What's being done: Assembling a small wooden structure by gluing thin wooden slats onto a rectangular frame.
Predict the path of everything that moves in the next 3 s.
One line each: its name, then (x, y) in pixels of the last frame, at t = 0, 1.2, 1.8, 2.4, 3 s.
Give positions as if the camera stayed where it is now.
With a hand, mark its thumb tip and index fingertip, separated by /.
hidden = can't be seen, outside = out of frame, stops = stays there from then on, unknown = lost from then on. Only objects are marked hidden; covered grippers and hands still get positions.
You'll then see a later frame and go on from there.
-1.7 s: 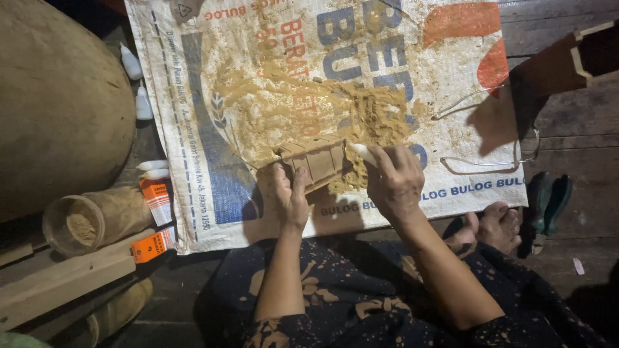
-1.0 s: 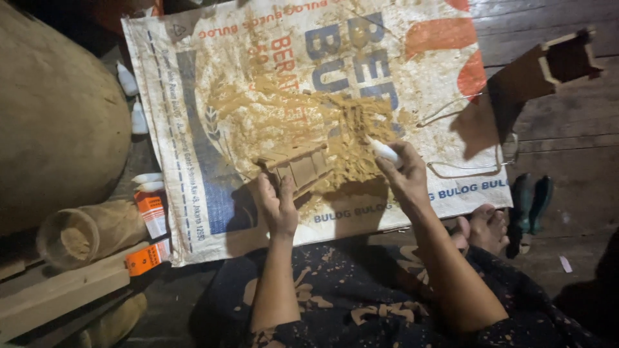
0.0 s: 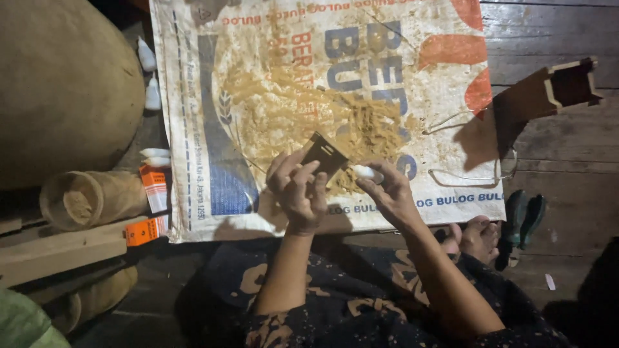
small white glue bottle: (366, 172) (354, 184) (353, 185) (357, 189) (369, 184)
left hand: (321, 173)/(317, 163) (305, 151)/(302, 138) (303, 154)/(303, 147) (302, 153)/(301, 146) (296, 155)/(295, 146)
right hand: (355, 180)/(358, 164) (352, 191)/(356, 181) (352, 189)/(357, 188) (357, 193)/(360, 194) (368, 191)/(371, 180)

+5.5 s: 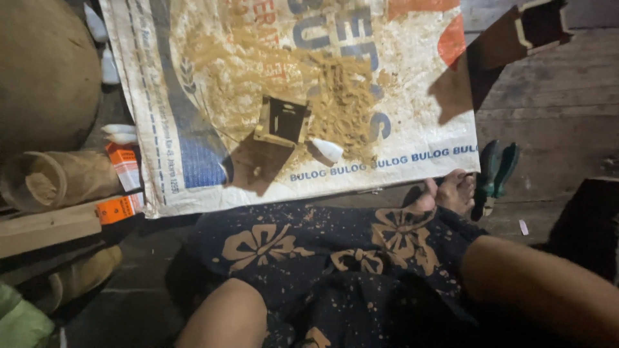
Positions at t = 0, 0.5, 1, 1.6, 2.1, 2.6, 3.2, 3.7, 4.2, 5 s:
small slatted wooden box: (282, 122) (282, 122) (282, 122) (282, 122) (279, 126) (265, 124) (289, 129) (283, 118) (232, 101) (289, 117)
small white glue bottle: (328, 150) (328, 150) (328, 150) (326, 154) (365, 135) (396, 131) (405, 120) stops
right hand: (435, 179)/(463, 168) (439, 181)/(463, 172) (414, 175)/(442, 161) (336, 164)/(337, 142) (365, 146)/(375, 126) (387, 117)/(391, 109) (315, 137)/(320, 105) (338, 110)/(325, 110) (338, 104)/(347, 85) (311, 125)/(316, 116)

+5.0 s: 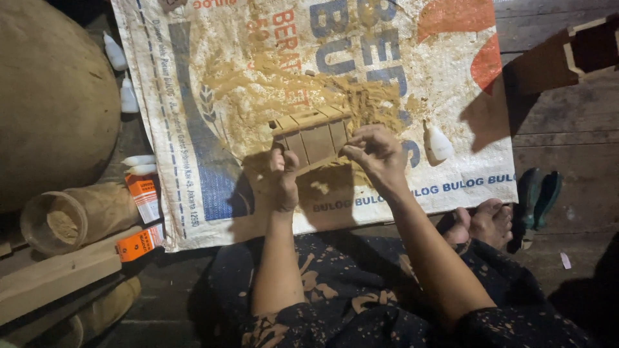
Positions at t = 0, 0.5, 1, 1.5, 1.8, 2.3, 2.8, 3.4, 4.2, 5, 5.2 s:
left hand: (295, 153)/(293, 150) (285, 163)/(291, 153) (290, 161)/(288, 148) (288, 164)/(283, 145) (291, 167)/(284, 149) (293, 166)/(290, 154) (286, 162)/(294, 158) (290, 158)/(289, 150) (283, 153)/(283, 134) (297, 155)/(297, 139) (296, 153)/(296, 137)
right hand: (339, 152)/(345, 143) (344, 155)/(358, 142) (338, 164)/(358, 143) (372, 154)/(375, 157) (360, 153)/(361, 149) (354, 160)/(362, 143) (353, 158)/(366, 136) (367, 138)/(374, 124) (319, 169)/(322, 155) (314, 184)/(314, 162) (356, 168)/(357, 153)

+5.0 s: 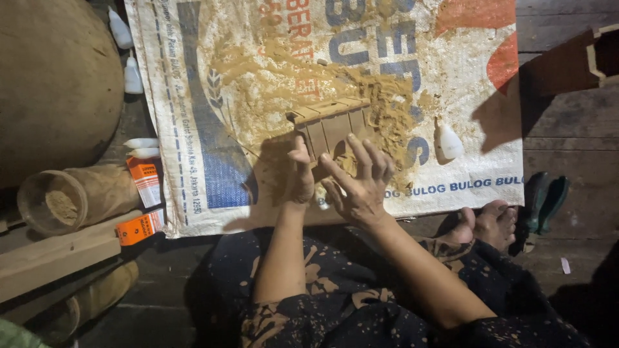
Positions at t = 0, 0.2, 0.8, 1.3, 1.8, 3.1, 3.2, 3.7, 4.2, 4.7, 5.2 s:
small slatted wooden box: (329, 129) (326, 125) (334, 128) (334, 125) (341, 123) (334, 134) (337, 137) (340, 138) (331, 135) (342, 141) (343, 143)
left hand: (305, 145)/(304, 130) (304, 144)/(303, 127) (299, 152)/(307, 138) (305, 140)/(310, 124) (315, 163)/(314, 148) (298, 154)/(288, 140) (302, 151)/(309, 148) (302, 151)/(315, 154) (294, 146)/(302, 159) (296, 148)/(318, 148) (292, 146)/(324, 137)
right hand: (321, 177)/(322, 154) (364, 162)/(366, 147) (342, 152)/(348, 158) (329, 167)/(327, 153) (320, 185)/(317, 160) (377, 150)/(380, 149) (364, 159)/(377, 146) (380, 147)/(390, 136) (390, 151)/(390, 152) (361, 159)/(377, 151) (367, 151)/(379, 143)

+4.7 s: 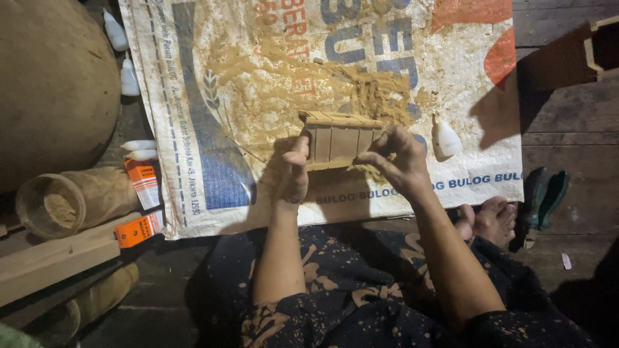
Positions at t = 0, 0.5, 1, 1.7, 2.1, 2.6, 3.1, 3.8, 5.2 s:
small slatted wooden box: (339, 139) (340, 140) (344, 140) (335, 137) (340, 139) (333, 135) (323, 129) (336, 136) (330, 132)
left hand: (294, 147)/(316, 146) (289, 145)/(322, 135) (290, 152)/(324, 146) (291, 154)/(304, 157) (299, 156)/(311, 161) (280, 156)/(300, 133) (290, 153)/(291, 139) (297, 148)/(312, 150) (290, 156)/(299, 142)
right hand: (359, 157)/(375, 148) (365, 148)/(377, 140) (378, 137)/(387, 130) (370, 158)/(375, 154) (363, 159)/(379, 140) (352, 162)/(356, 135) (380, 149)/(375, 149) (359, 162)/(372, 146) (333, 177)/(331, 154)

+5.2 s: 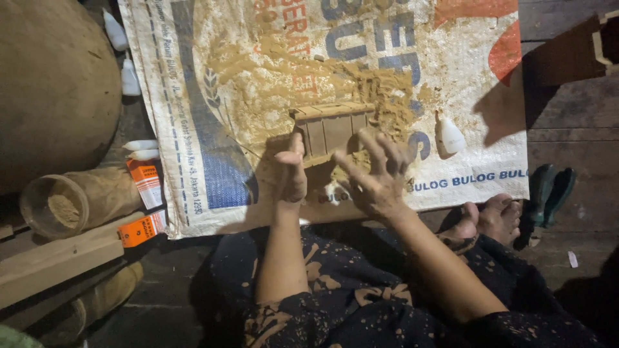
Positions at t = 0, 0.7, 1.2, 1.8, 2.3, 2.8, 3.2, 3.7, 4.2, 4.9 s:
left hand: (292, 156)/(300, 141) (292, 148)/(295, 147) (292, 150)/(301, 142) (294, 156)/(302, 138) (292, 155)/(305, 134) (295, 154)/(312, 130) (288, 149)/(309, 123) (293, 144)/(318, 115) (311, 156)/(310, 145) (301, 158)/(297, 142)
right hand: (336, 177)/(333, 153) (376, 153)/(379, 155) (343, 161)/(345, 153) (339, 165)/(340, 146) (340, 173)/(344, 161) (321, 185)/(316, 161) (384, 143)/(386, 143) (375, 143)/(376, 153) (333, 169)/(334, 142) (317, 196)/(310, 171)

